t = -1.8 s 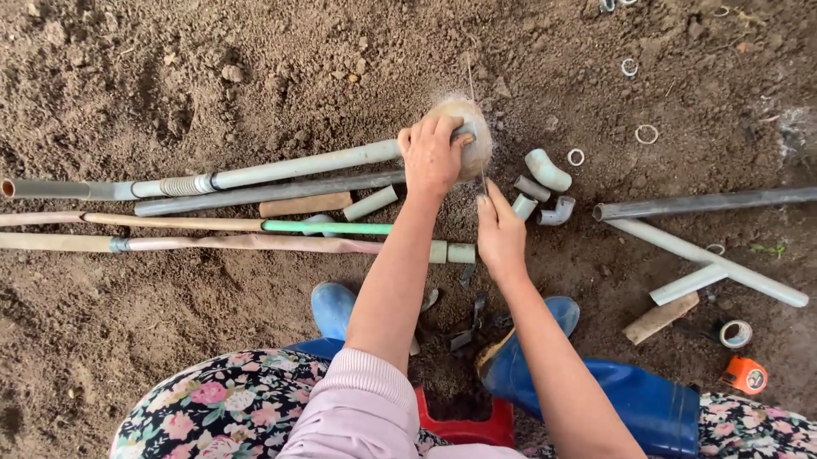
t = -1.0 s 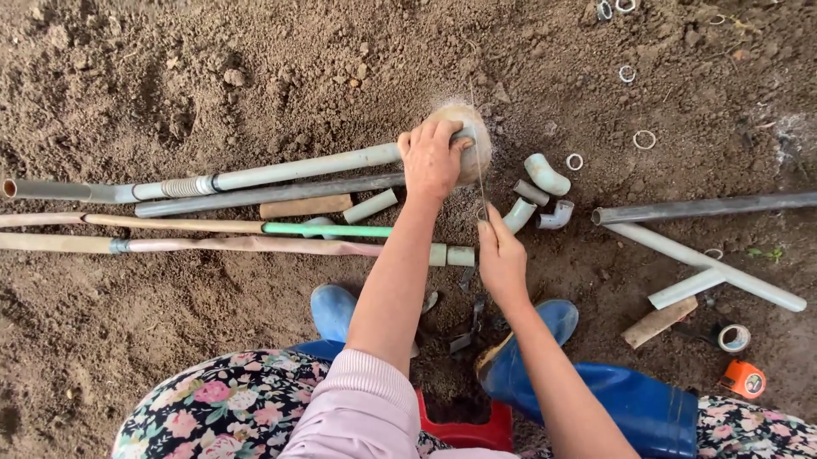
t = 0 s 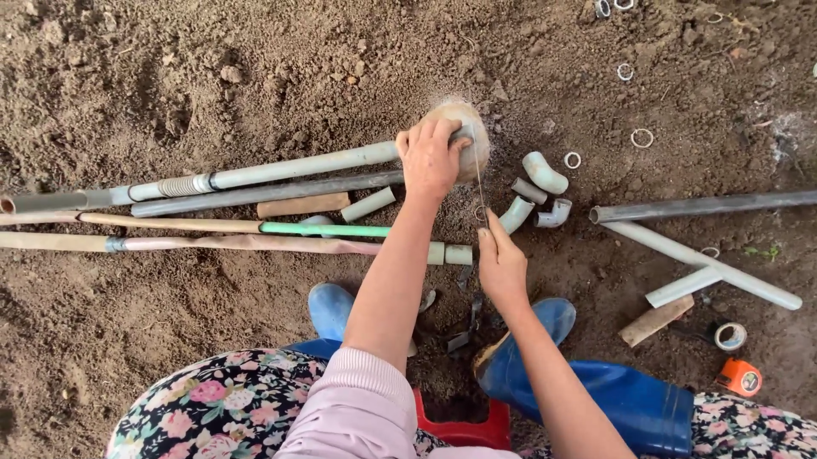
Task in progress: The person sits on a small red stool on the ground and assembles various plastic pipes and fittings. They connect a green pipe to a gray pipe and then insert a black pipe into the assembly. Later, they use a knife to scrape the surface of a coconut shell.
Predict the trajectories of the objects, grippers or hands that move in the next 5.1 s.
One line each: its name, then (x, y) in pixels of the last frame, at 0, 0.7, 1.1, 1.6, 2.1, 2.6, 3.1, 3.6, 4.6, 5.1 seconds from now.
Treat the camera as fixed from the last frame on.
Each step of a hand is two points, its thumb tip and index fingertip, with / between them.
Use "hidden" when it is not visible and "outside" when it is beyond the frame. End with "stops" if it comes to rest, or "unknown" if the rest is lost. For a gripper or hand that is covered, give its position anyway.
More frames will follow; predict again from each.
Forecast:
thin hacksaw blade: (477, 163) (481, 174) (478, 145) (475, 139) (473, 122) (472, 126) (470, 119) (474, 150) (478, 164) (476, 149)
right hand: (482, 225)/(485, 205) (498, 223)/(497, 205) (487, 188)/(488, 173) (484, 188)/(485, 173) (484, 187)/(486, 171) (482, 187)/(487, 173) (482, 184)/(486, 171) (484, 196)/(488, 180) (483, 219)/(487, 201) (483, 209)/(487, 192)

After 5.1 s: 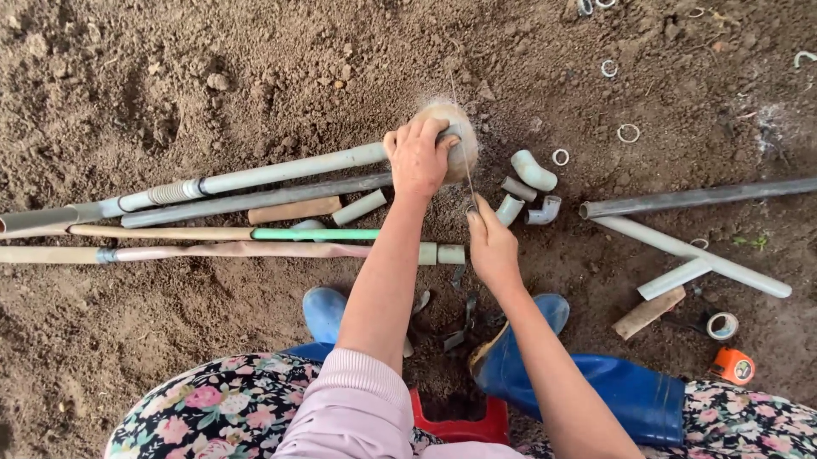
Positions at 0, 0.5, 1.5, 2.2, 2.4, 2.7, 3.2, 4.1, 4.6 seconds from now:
thin hacksaw blade: (465, 150) (460, 125) (464, 159) (462, 161) (467, 166) (452, 96) (459, 125) (453, 95) (470, 176)
right hand: (473, 210)/(477, 193) (466, 180)/(472, 165) (475, 209)/(475, 190) (476, 211)/(476, 193) (479, 213)/(479, 194) (465, 162)/(470, 144) (469, 181)/(473, 166) (467, 162)/(472, 142) (486, 230)/(484, 214)

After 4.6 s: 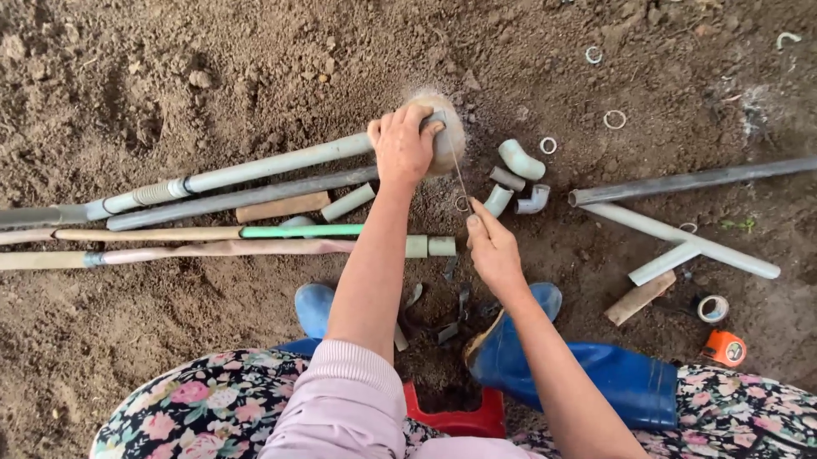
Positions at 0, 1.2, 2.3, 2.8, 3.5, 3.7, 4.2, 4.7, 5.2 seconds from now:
thin hacksaw blade: (457, 166) (451, 143) (441, 93) (456, 171) (455, 167) (454, 152) (448, 122) (445, 117) (447, 132)
right hand: (475, 220)/(472, 203) (462, 186)/(464, 170) (454, 152)/(456, 133) (470, 225)/(473, 206) (467, 225)/(471, 204) (466, 203)/(470, 186) (457, 175)/(461, 157) (457, 170)/(459, 161) (456, 187)/(461, 167)

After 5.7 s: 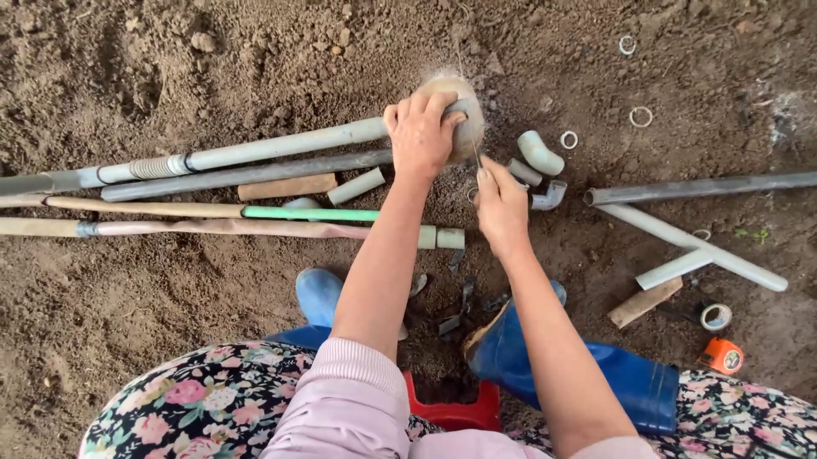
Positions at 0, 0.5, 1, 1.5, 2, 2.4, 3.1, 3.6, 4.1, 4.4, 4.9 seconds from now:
thin hacksaw blade: (467, 112) (466, 80) (464, 91) (464, 89) (475, 161) (463, 73) (462, 89) (474, 159) (476, 153) (463, 69) (469, 104)
right hand: (485, 169)/(481, 158) (479, 144)/(480, 131) (476, 159)/(477, 143) (479, 154)/(477, 141) (491, 221)/(486, 206) (477, 131)/(472, 123) (479, 155)/(477, 142) (489, 221)/(486, 207) (489, 217)/(487, 202) (476, 137)/(473, 126) (485, 178)/(481, 165)

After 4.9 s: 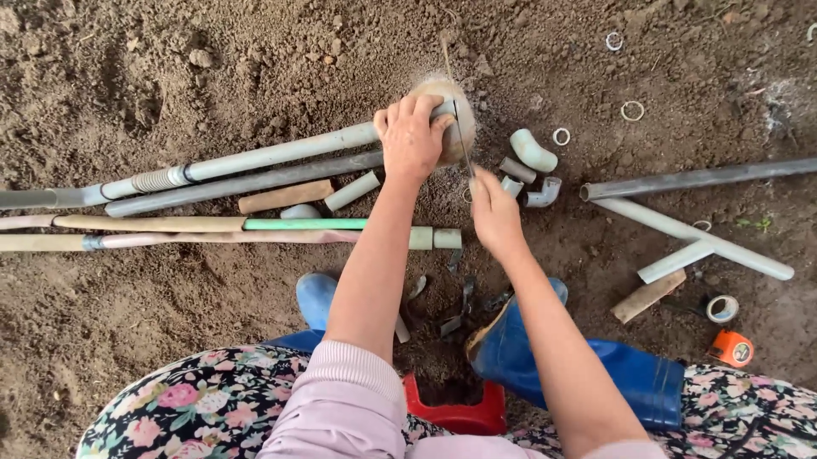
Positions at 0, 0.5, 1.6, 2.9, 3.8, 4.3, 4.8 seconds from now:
thin hacksaw blade: (456, 108) (456, 131) (455, 118) (454, 115) (446, 87) (456, 136) (447, 90)
right hand: (474, 180)/(471, 167) (475, 200)/(470, 187) (470, 188)/(470, 170) (469, 177)/(471, 162) (460, 148)/(461, 131) (471, 198)/(472, 182) (459, 150)/(460, 135)

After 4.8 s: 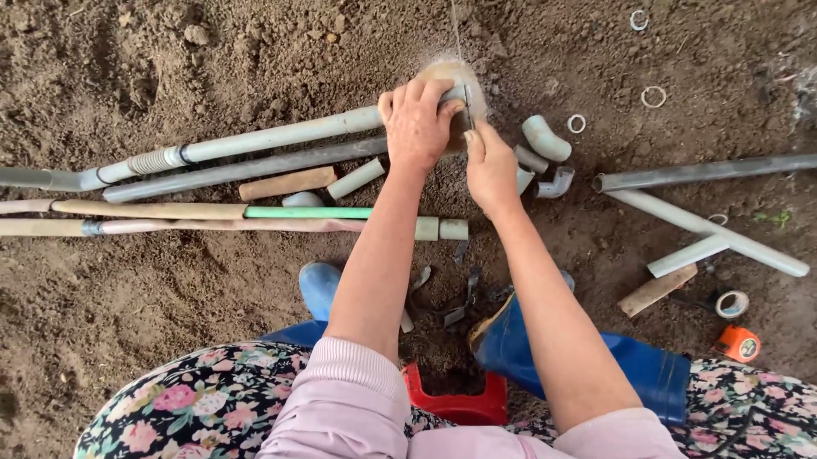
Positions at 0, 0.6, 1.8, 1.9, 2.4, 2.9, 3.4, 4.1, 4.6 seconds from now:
thin hacksaw blade: (462, 66) (469, 137) (456, 51) (463, 69) (460, 52) (467, 137) (472, 131) (466, 86) (490, 114)
right hand: (472, 131)/(474, 115) (481, 196)/(482, 178) (471, 126)/(469, 115) (473, 142)/(475, 130) (471, 124)/(475, 114) (476, 198)/(477, 180) (482, 180)/(483, 167) (480, 160)/(481, 148) (508, 189)/(504, 178)

